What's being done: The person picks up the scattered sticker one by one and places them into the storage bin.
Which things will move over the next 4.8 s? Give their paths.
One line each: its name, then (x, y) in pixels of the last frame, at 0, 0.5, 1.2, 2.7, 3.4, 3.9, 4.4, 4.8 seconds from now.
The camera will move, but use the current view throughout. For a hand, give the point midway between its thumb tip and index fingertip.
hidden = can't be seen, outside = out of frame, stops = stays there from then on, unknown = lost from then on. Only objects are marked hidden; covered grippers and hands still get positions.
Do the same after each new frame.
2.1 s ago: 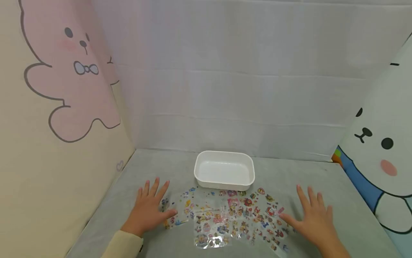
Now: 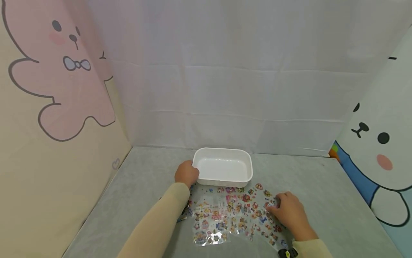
clear sticker sheet with red cartoon figures: (259, 202) (260, 202) (260, 201) (261, 200) (263, 197) (263, 196) (264, 195) (260, 194)
right hand: (272, 204) (275, 205) (275, 204) (279, 199) (278, 199) (280, 199) (281, 198) (275, 197)

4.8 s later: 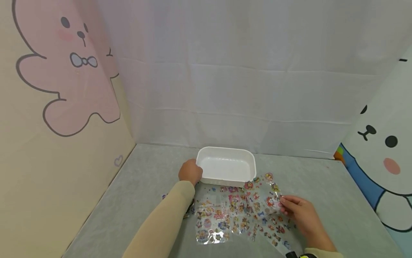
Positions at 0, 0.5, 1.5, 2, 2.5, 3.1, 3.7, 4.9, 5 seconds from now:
clear sticker sheet with red cartoon figures: (263, 194) (248, 187) (234, 155) (227, 158) (229, 166) (233, 165) (227, 171) stops
right hand: (278, 198) (264, 187) (247, 156) (240, 158) (240, 164) (245, 162) (249, 164) (268, 177) (269, 178)

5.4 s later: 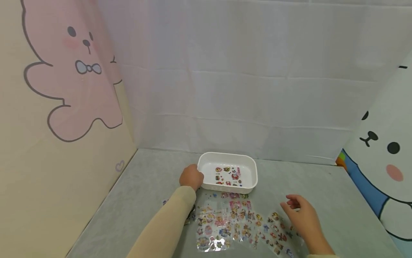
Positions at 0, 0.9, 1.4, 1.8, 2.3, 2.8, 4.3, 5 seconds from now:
right hand: (283, 199) (297, 222) (295, 229) (295, 233) (298, 241) stops

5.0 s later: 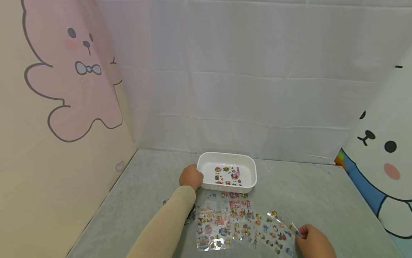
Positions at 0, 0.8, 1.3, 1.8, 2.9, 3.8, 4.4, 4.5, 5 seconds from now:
clear sticker sheet with small cartoon figures: (277, 233) (276, 232) (275, 232) (275, 224) (265, 188) (245, 168) (237, 161) (235, 161) (232, 167)
right hand: (299, 239) (297, 237) (296, 233) (295, 227) (282, 196) (264, 168) (255, 158) (254, 157) (248, 162)

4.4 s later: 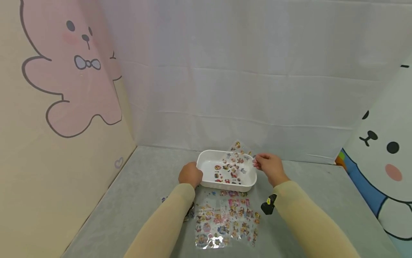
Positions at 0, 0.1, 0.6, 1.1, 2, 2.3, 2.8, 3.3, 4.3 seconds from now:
clear sticker sheet with small cartoon figures: (237, 159) (235, 160) (231, 166) (231, 168) (229, 173) stops
right hand: (256, 157) (254, 156) (248, 161) (246, 163) (244, 168) (243, 169) (248, 171) (253, 178) (253, 205)

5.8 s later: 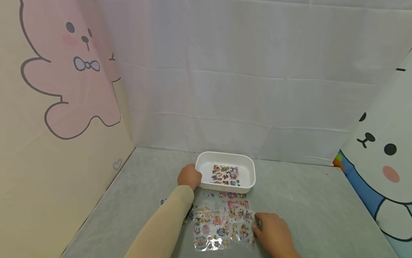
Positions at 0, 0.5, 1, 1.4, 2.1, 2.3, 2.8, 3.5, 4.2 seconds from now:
clear sticker sheet with yellow and pink figures: (243, 229) (243, 227) (242, 227) (242, 226) (241, 227) (241, 227) (240, 226) (243, 225) (242, 214)
right hand: (253, 224) (254, 224) (254, 223) (255, 220) (254, 223) (255, 222) (255, 216) (257, 213) (259, 211)

